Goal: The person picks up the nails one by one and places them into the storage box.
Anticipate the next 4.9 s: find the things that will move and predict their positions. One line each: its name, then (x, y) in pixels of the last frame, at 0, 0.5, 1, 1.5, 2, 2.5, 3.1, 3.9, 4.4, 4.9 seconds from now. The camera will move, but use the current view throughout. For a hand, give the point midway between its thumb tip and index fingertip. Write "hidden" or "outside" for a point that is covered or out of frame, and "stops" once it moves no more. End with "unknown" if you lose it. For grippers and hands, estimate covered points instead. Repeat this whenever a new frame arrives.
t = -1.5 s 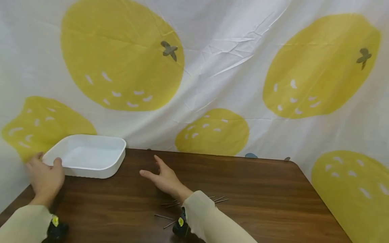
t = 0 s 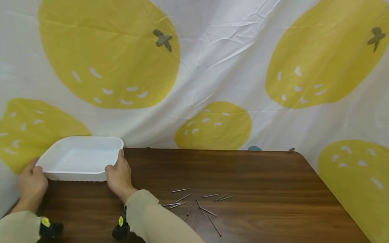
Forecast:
white plastic storage box: (81, 159) (89, 159) (102, 160) (118, 160) (135, 160) (151, 160) (174, 160) (200, 160) stops
left hand: (47, 160) (55, 160) (70, 162) (88, 160) (106, 159) (123, 157) (146, 156) (170, 157) stops
right hand: (122, 155) (131, 155) (143, 156) (158, 156) (173, 157) (188, 157) (210, 158) (234, 159) (233, 157) (227, 160)

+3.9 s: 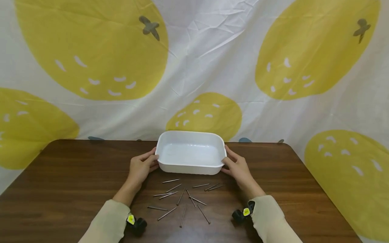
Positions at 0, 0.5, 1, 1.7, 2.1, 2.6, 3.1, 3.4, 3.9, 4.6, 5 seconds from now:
left hand: (161, 150) (162, 150) (162, 148) (161, 148) (161, 147) (160, 147) (163, 167) (167, 175) (172, 178) (176, 178) (177, 178)
right hand: (224, 151) (223, 149) (218, 152) (217, 152) stops

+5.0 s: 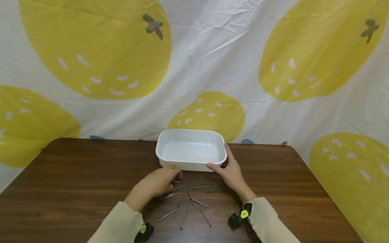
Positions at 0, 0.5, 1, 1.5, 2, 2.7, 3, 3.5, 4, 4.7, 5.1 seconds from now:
steel nail: (176, 182) (174, 181) (174, 181) (174, 181) (176, 180) (175, 161) (175, 152) (176, 146) (179, 145) stops
left hand: (178, 178) (176, 179) (176, 179) (177, 179) (177, 177) (178, 160) (180, 151) (181, 144) (185, 143) stops

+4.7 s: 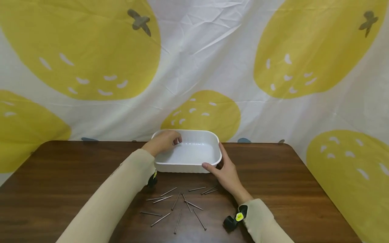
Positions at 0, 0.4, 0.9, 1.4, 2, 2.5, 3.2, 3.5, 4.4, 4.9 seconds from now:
left hand: (181, 143) (179, 144) (180, 144) (181, 143) (176, 157) (174, 172) (172, 185) stops

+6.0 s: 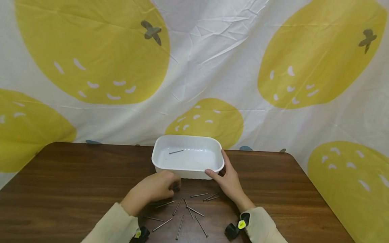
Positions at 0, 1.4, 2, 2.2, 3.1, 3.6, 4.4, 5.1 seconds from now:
steel nail: (174, 190) (174, 187) (176, 188) (176, 187) (176, 171) (179, 163) (182, 154) (181, 153)
left hand: (177, 186) (182, 181) (182, 182) (182, 182) (182, 170) (185, 161) (187, 152) (185, 151)

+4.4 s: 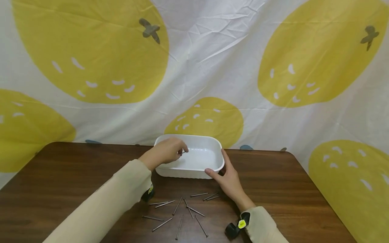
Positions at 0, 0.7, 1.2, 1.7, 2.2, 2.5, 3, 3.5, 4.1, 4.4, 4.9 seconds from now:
left hand: (187, 152) (185, 151) (182, 150) (183, 150) (184, 151) (184, 151) (184, 148) (183, 151) (181, 162) (179, 166) (175, 183)

